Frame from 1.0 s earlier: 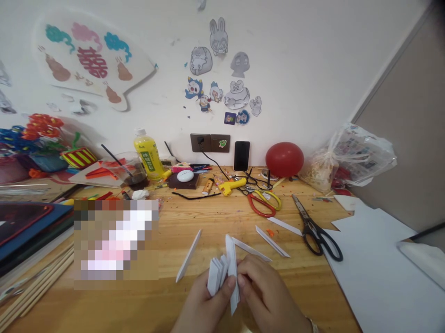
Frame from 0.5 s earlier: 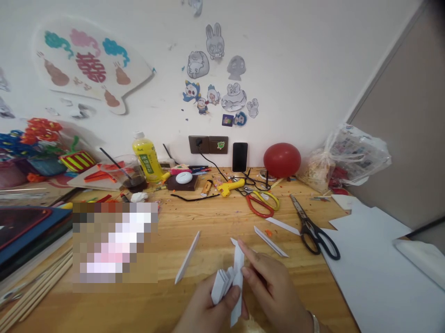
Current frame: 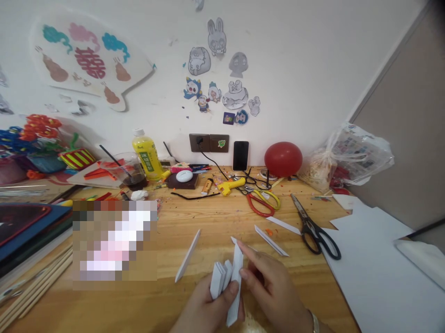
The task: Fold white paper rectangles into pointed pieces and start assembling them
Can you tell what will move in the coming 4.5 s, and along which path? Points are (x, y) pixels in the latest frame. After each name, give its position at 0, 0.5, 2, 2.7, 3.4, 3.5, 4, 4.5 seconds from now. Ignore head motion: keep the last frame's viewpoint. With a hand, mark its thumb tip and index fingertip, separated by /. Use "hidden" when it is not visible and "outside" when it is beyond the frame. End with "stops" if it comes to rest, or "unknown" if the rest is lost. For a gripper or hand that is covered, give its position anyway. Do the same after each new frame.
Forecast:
bunch of folded white paper pieces: (220, 279) (221, 279) (221, 277) (220, 278) (223, 276) (223, 276) (208, 261) (204, 258)
folded white pointed paper strip: (236, 283) (237, 289) (234, 291) (233, 291) (234, 295) (234, 295) (242, 255) (242, 257)
left hand: (244, 279)/(238, 312) (243, 285)/(244, 299) (240, 274)/(246, 295) (240, 276)/(246, 290) (243, 277)/(246, 294) (242, 277)/(248, 294) (231, 259)/(227, 292) (228, 255)/(222, 284)
right hand: (243, 271)/(235, 244) (242, 271)/(235, 247) outside/(226, 239) outside/(227, 241) (237, 271)/(232, 248) (236, 272)/(233, 250) (256, 243)/(258, 237) (262, 245)/(252, 248)

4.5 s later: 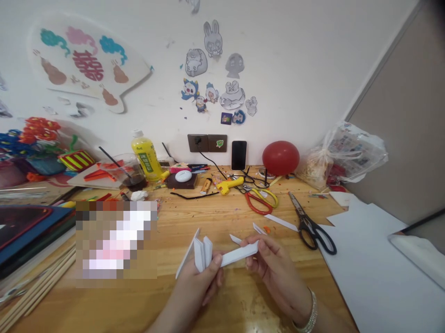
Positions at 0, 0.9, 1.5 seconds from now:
bunch of folded white paper pieces: (203, 255) (190, 259) (172, 243)
folded white pointed paper strip: (239, 253) (229, 252) (271, 215)
folded white pointed paper strip: (188, 253) (188, 253) (208, 236)
left hand: (226, 252)/(221, 279) (219, 251)/(218, 244) (196, 233)/(199, 244)
right hand: (258, 241)/(250, 245) (247, 249)/(246, 246) (281, 216)/(278, 212)

